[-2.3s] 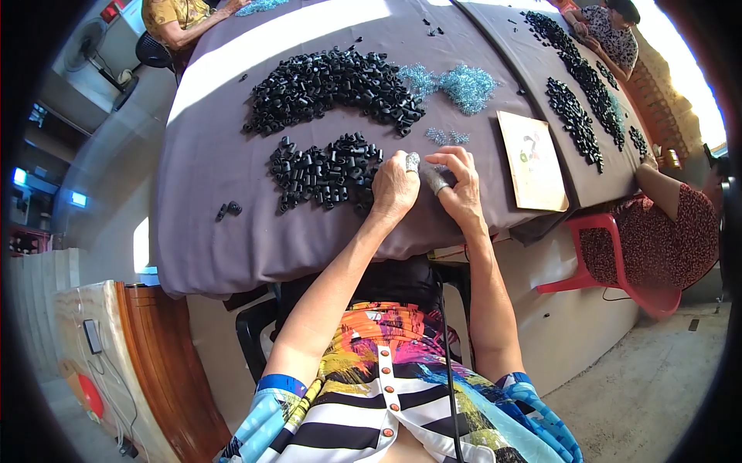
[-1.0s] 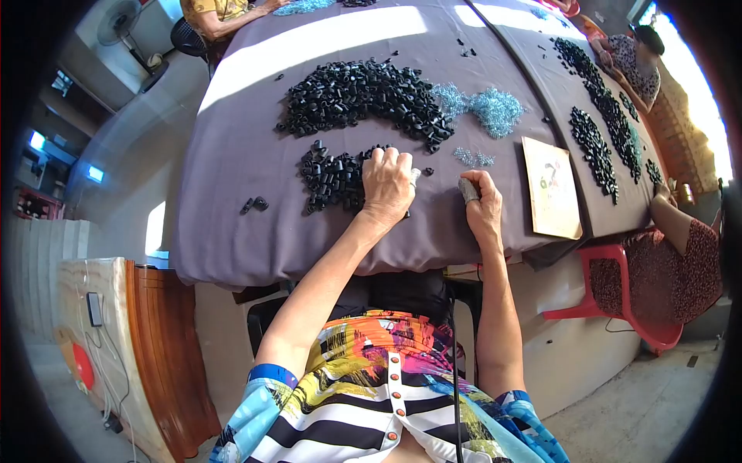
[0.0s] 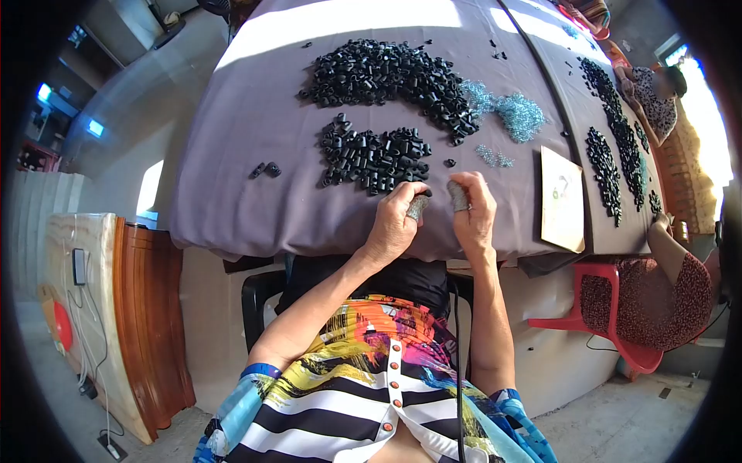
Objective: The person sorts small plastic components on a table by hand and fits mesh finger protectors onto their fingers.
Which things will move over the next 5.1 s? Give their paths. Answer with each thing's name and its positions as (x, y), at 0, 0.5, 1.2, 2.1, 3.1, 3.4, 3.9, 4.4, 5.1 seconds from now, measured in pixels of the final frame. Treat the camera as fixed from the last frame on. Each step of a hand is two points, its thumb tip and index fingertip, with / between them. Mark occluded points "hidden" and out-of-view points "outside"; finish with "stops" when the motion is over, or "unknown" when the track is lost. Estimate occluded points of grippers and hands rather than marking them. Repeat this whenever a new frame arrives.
black plastic cap: (450, 163) (450, 163) (450, 163) hidden (421, 189) (425, 187) (424, 191) (426, 195) (427, 199)
left hand: (418, 201)/(427, 189) (421, 199)/(426, 186) (412, 186)/(416, 183) (406, 185)/(416, 178) (410, 189)/(415, 184) (412, 190)/(417, 184) (411, 189)/(416, 185) (415, 193)/(419, 191) (417, 198)/(420, 196)
right hand: (460, 194)/(455, 180) (446, 203)/(439, 185) (438, 205)/(429, 189) (454, 166)/(454, 154) (426, 198)/(422, 186) (429, 195)/(427, 185) (428, 198)/(426, 190) (431, 199)/(431, 196) (426, 203)/(429, 202)

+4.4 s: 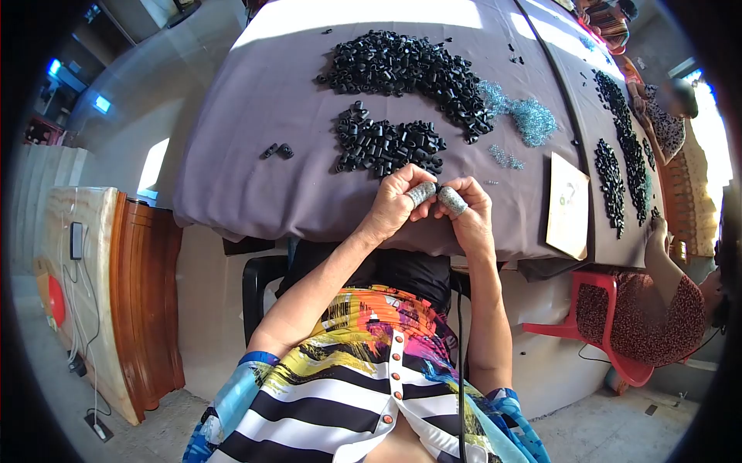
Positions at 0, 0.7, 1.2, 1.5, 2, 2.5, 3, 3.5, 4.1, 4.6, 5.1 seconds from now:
left hand: (429, 186)/(433, 183) (431, 191)/(434, 189) (431, 190)/(433, 192) (431, 193)/(432, 195) (433, 199)/(433, 201) (427, 199)/(430, 200) (423, 198)/(429, 198) (428, 186)/(429, 186) (428, 186)/(435, 185) (427, 188)/(433, 182) (395, 196)/(404, 193)
right hand: (444, 193)/(444, 189) (439, 197)/(442, 195) (441, 198)/(447, 199) (440, 200)/(448, 202) (437, 208)/(445, 207) (432, 209)/(439, 208) (428, 204)/(437, 205) (422, 211)/(426, 190) (422, 206)/(432, 190) (419, 206)/(427, 186) (427, 199)/(426, 187)

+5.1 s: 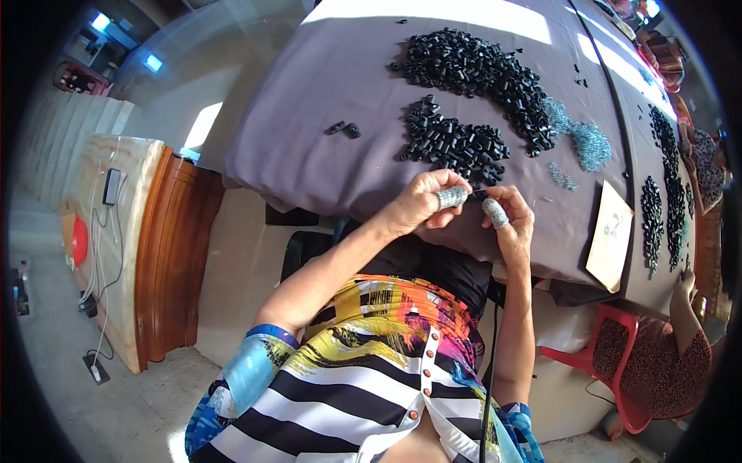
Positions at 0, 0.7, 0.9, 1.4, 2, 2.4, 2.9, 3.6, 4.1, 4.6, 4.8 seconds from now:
dark open box: (291, 215) (291, 217) (294, 216) (295, 215) (287, 211) (284, 213) (291, 233) (300, 230) stops
left hand: (460, 194)/(468, 192) (266, 216)/(272, 213) (271, 205)/(273, 205) (287, 212)/(288, 211) (317, 226)/(314, 214) (317, 250)/(317, 242) (324, 279)/(324, 274) (294, 238)/(292, 237) (273, 179)/(275, 167) (428, 175)/(442, 166) (444, 175)/(455, 169)
right hand: (488, 203)/(489, 191) (486, 202)/(485, 195) (488, 203)/(485, 194) (490, 204)/(486, 193) (485, 204)/(483, 197) (486, 205)/(483, 196) (490, 206)/(486, 196) (485, 206)/(484, 198) (484, 209)/(486, 202) (483, 210)/(488, 201) (500, 211)/(504, 205)

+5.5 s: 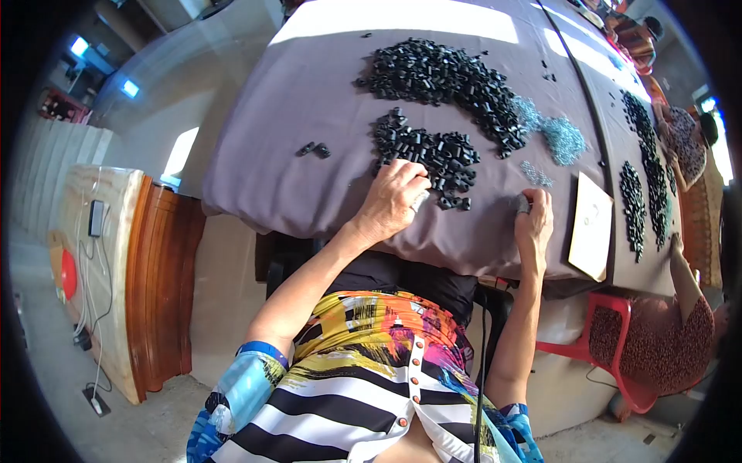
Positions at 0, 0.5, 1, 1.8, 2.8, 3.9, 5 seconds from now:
left hand: (416, 195)/(425, 186) (413, 187)/(424, 180) (339, 151)/(335, 135) (310, 149)/(312, 141) (276, 235)/(273, 227) (442, 205)/(450, 196) (445, 192)/(455, 187)
right hand: (528, 207)/(527, 194) (500, 210)/(497, 190) (495, 208)/(492, 190) (490, 208)/(489, 192) (490, 209)/(486, 190) (497, 205)/(497, 189) (490, 206)/(491, 190)

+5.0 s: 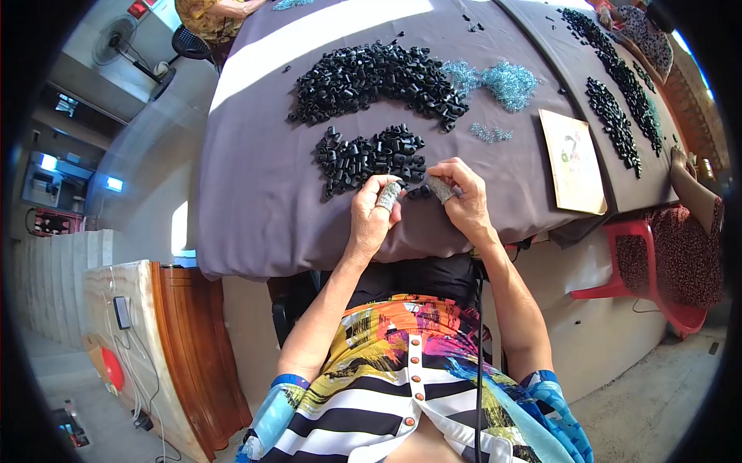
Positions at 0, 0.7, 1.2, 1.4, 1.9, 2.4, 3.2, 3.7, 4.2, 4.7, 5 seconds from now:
black plastic piece: (401, 183) (400, 185) (401, 188) (402, 191) (391, 188) (385, 185) stops
left hand: (392, 190)/(400, 182) (389, 188)/(390, 179) (393, 189)/(396, 180) (393, 193)/(401, 186) (380, 188)/(386, 185) (375, 186)/(380, 181) stops
right hand: (440, 186)/(433, 172) (421, 195)/(416, 183) (419, 204)/(410, 192) (407, 205)/(411, 196) (397, 200)/(401, 194) (412, 137)/(403, 127) (407, 132)/(388, 122) (419, 131)/(411, 123) (417, 124)/(414, 118) (423, 129)/(423, 124) (456, 165)/(450, 153)

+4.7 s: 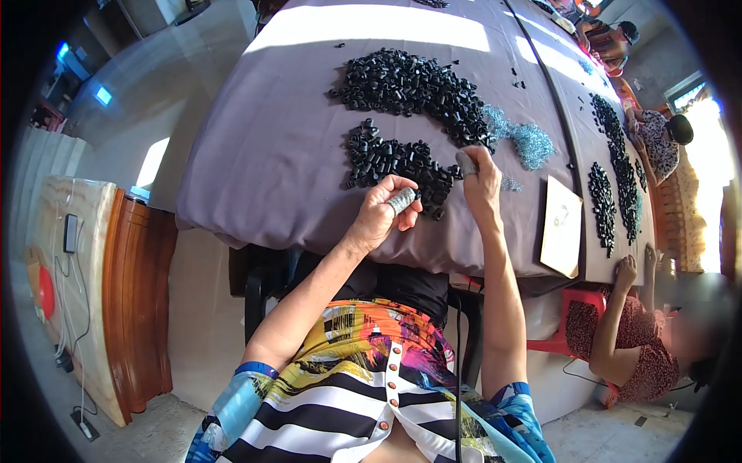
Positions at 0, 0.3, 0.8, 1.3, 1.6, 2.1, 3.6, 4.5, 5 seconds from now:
black plastic piece: (417, 193) (418, 192) (434, 203) (433, 202) (436, 204) (438, 211) (435, 217) hidden hidden
black plastic cap: hidden (473, 191) (477, 192) (450, 204) (442, 205) (442, 211) (437, 218) hidden hidden
left hand: (409, 192)/(415, 187) (408, 192)/(416, 185) (426, 202)/(431, 194) (426, 201)/(431, 195) (426, 203)/(433, 196) (432, 212)/(435, 207) (428, 216)/(431, 214) (427, 222)/(428, 221) (426, 225)/(430, 224)
right hand: (464, 158)/(465, 153) (477, 199)/(475, 187) (480, 201)/(479, 190) (454, 213)/(457, 200) (446, 214)/(447, 205) (446, 219)/(446, 214) (441, 224)/(443, 224) (436, 228)/(443, 229) (433, 231)/(441, 231)

